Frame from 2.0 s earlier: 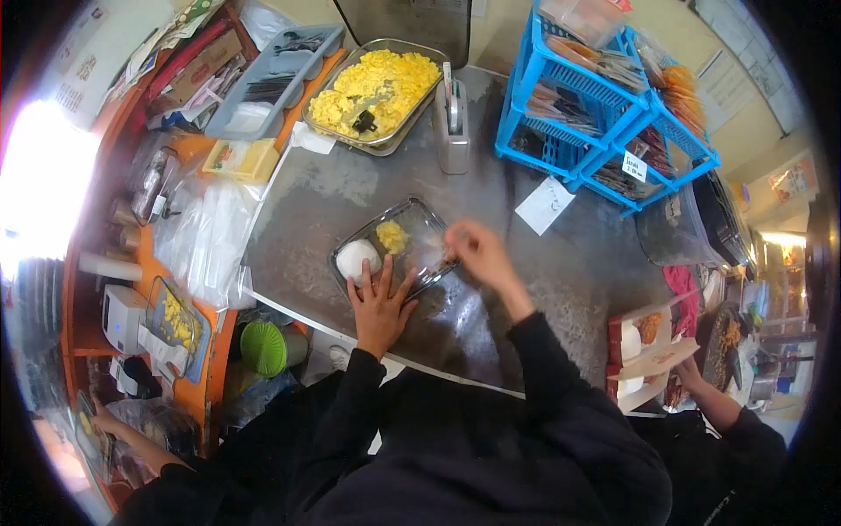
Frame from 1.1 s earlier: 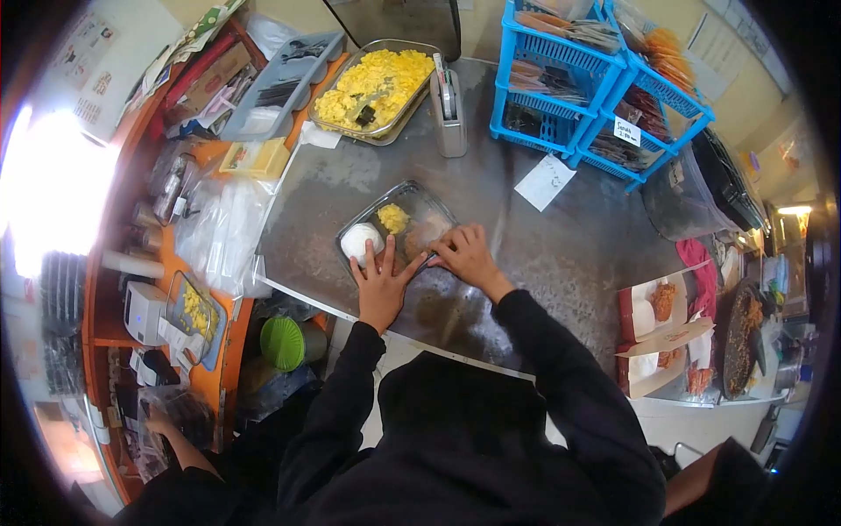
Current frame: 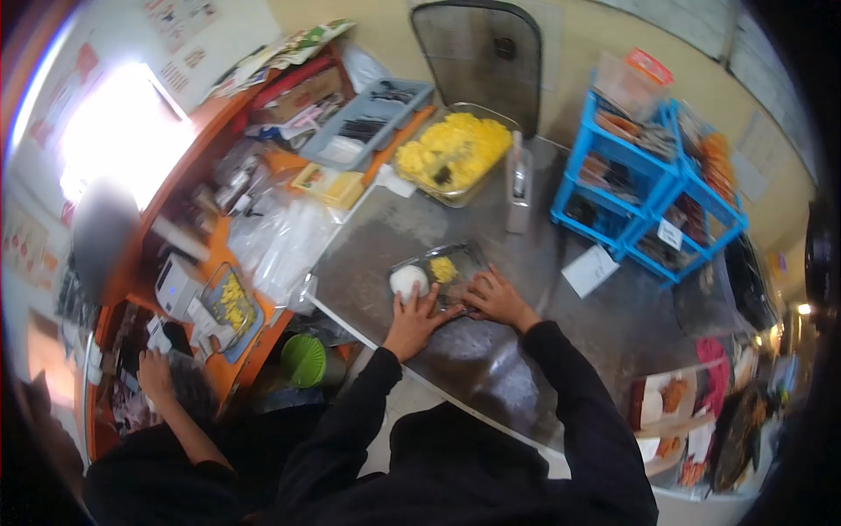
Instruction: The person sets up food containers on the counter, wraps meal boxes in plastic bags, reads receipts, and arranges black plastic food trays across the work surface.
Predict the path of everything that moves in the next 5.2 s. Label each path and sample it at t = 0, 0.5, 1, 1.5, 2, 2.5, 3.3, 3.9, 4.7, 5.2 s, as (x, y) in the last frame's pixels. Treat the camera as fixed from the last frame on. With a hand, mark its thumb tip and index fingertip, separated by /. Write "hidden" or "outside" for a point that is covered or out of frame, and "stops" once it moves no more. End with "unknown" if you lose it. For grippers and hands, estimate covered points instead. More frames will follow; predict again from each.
lidded meal tray with rice and egg: (439, 277) (428, 283) (434, 283) (350, 286) (338, 278) (337, 274) (340, 265) stops
paper box with fried chicken: (665, 398) (665, 398) (665, 398) (665, 398) (665, 398) (665, 398) (665, 398) (665, 398) (665, 392) (643, 354)
paper box with chicken and rice: (660, 450) (660, 450) (660, 450) (660, 450) (660, 450) (660, 450) (660, 450) (660, 450) (670, 451) (659, 419)
left hand: (431, 320)/(460, 306) (443, 328)/(453, 307) (391, 299)/(368, 288) (323, 312)/(309, 306) (308, 304)/(307, 304) (317, 302)/(311, 304) (396, 281)/(384, 274) (501, 327)/(499, 319) (642, 392)/(636, 378) (613, 341)/(616, 329)
right hand: (472, 314)/(467, 296) (462, 308)/(460, 271) (484, 268)/(496, 253) (384, 262)/(389, 248) (371, 239)/(378, 238) (375, 241)/(382, 229) (470, 335)/(467, 335) (610, 387)/(614, 381) (686, 453)/(692, 441) (673, 436)/(680, 423)

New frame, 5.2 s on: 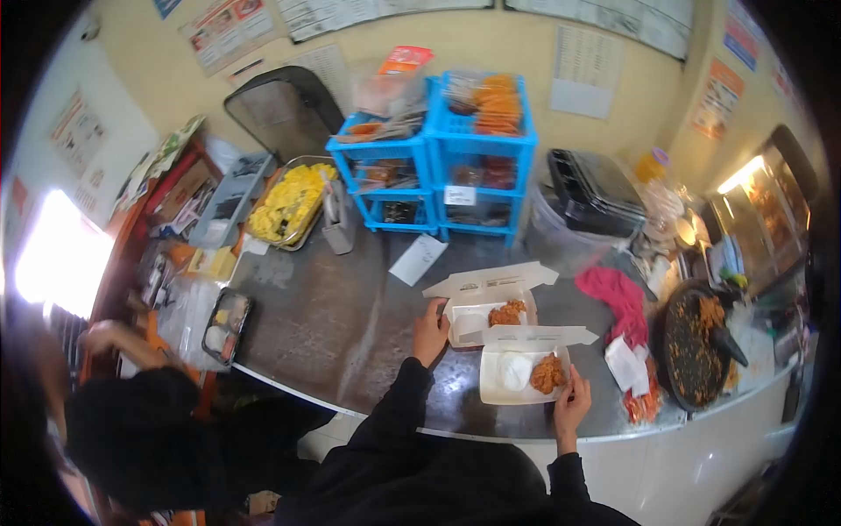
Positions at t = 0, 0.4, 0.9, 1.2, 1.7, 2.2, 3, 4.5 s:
paper box with fried chicken: (491, 316) (424, 292) (437, 290) (476, 285) (500, 266) stops
paper box with chicken and rice: (526, 372) (450, 345) (464, 343) (494, 341) (502, 331) stops
clear plastic tray lid: (598, 184) (598, 184) (598, 184) (598, 184) (598, 184) (598, 184) (650, 200) (692, 317)
left hand: (446, 315)/(445, 303) (388, 301)/(383, 292) (396, 304)/(393, 290) (430, 295)/(429, 283) (453, 277)/(455, 266) (451, 288)/(451, 277) (586, 222)/(582, 207) (605, 204)/(600, 183)
right hand: (571, 383)/(573, 367) (499, 343)/(498, 329) (515, 346)/(512, 329) (545, 355)/(545, 339) (554, 345)/(559, 329) (556, 336)/(557, 323) (673, 232)/(676, 215) (672, 341)/(683, 320)

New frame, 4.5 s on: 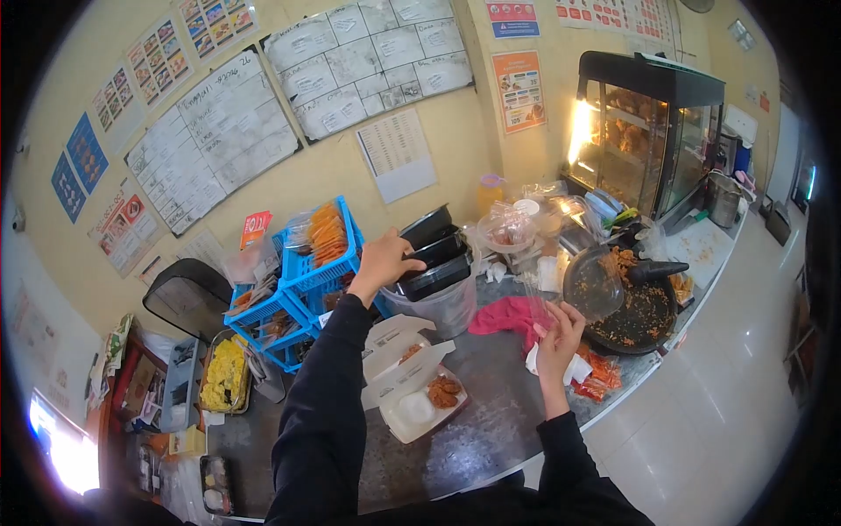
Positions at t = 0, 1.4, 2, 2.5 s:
clear plastic tray lid: (574, 289) (551, 297) (554, 298) (568, 304)
black compartment tray: (431, 245) (318, 420) stops
black compartment tray: (424, 227) (259, 416) (262, 441) (268, 437)
left hand: (418, 268)/(408, 255) (287, 465)/(280, 458) (269, 487)/(265, 482) (300, 448)/(287, 443)
right hand: (553, 325)/(549, 304) (527, 339)/(518, 324) (532, 334)/(527, 320) (544, 342)/(535, 327)

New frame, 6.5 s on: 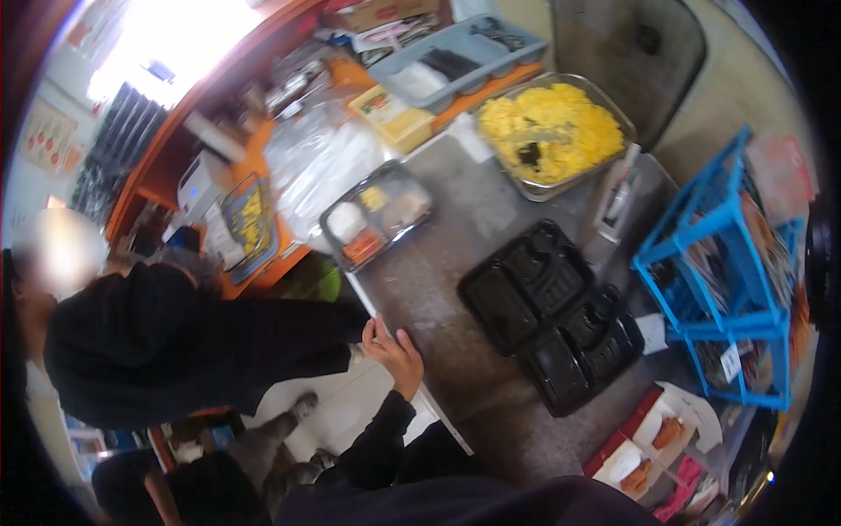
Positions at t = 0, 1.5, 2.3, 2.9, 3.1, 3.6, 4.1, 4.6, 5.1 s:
black compartment tray: hidden hidden hidden (762, 436) (491, 286) (418, 264) (472, 258) (471, 249) (471, 249)
left hand: (415, 334)/(397, 314) (672, 404)/(696, 386) unknown

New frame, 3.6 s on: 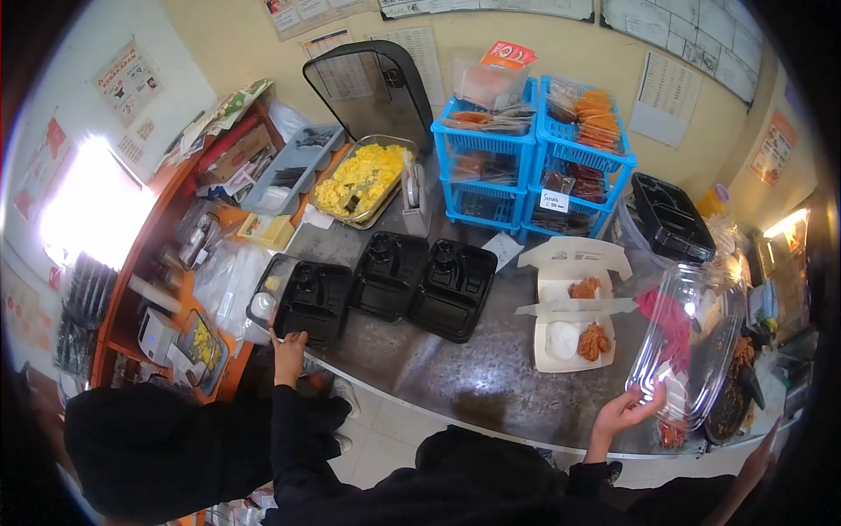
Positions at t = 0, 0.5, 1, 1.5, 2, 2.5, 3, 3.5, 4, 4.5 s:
clear plastic tray lid: (686, 345) (693, 353) (604, 414) (589, 420) (596, 419) (602, 420) (627, 418) (733, 373) (722, 337) (537, 433)
black compartment tray: (313, 302) (343, 281) stops
black compartment tray: hidden hidden hidden hidden hidden hidden (703, 196) (735, 136) (602, 308) (332, 371)
black compartment tray: hidden hidden hidden hidden hidden hidden (709, 192) (745, 135) (588, 300) (334, 360)
black compartment tray: hidden hidden hidden hidden hidden hidden (708, 220) (757, 170) (646, 329) (444, 394)
left hand: (298, 345)/(305, 336) (333, 335)/(330, 297) (668, 243)/(673, 233) (686, 253)/(683, 232) (706, 220)/(716, 220) (685, 249)/(683, 235) (697, 227)/(694, 208) (728, 199)/(721, 173) (562, 416)/(559, 409) (340, 443)/(344, 440)
right hand: (640, 393)/(656, 380) (639, 398)/(655, 387) (564, 444)/(566, 447) (576, 458)/(577, 461) (582, 454)/(585, 457) (587, 456)/(586, 455) (598, 449)/(599, 451) (672, 416)/(686, 405) (625, 438)/(649, 379) (461, 479)/(492, 445)

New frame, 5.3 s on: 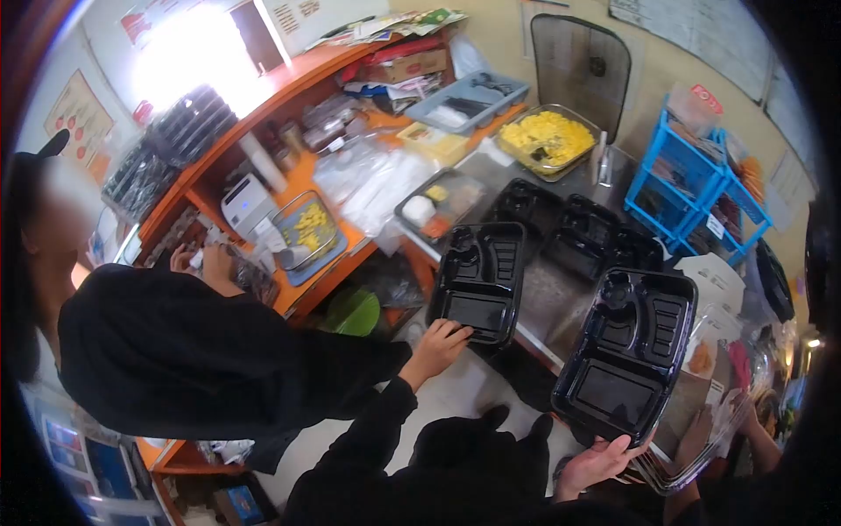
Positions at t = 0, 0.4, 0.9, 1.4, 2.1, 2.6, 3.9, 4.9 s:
clear plastic tray lid: (690, 401) (659, 330) (695, 289) (682, 299) (695, 357) (675, 355) (676, 447) (665, 515)
black compartment tray: (478, 280) (484, 281) (490, 282) (493, 271) (420, 212) (367, 243) (575, 213) (575, 329)
black compartment tray: (627, 355) (513, 336) (589, 253) (600, 291) (603, 336) (578, 340) (611, 388) (637, 423)
left hand: (464, 345)/(464, 340) (458, 354)/(465, 340) (468, 343)/(468, 338) (471, 335)/(473, 319) (437, 304)/(435, 304) (398, 323)/(397, 322) (547, 260)/(542, 211) (537, 374)/(550, 369)
right hand: (632, 442)/(653, 419) (571, 441)/(590, 388) (600, 337)/(625, 312) (607, 352)/(632, 333) (606, 401)/(632, 384) (584, 405)/(610, 386) (572, 460)/(614, 449) (572, 484)/(617, 485)

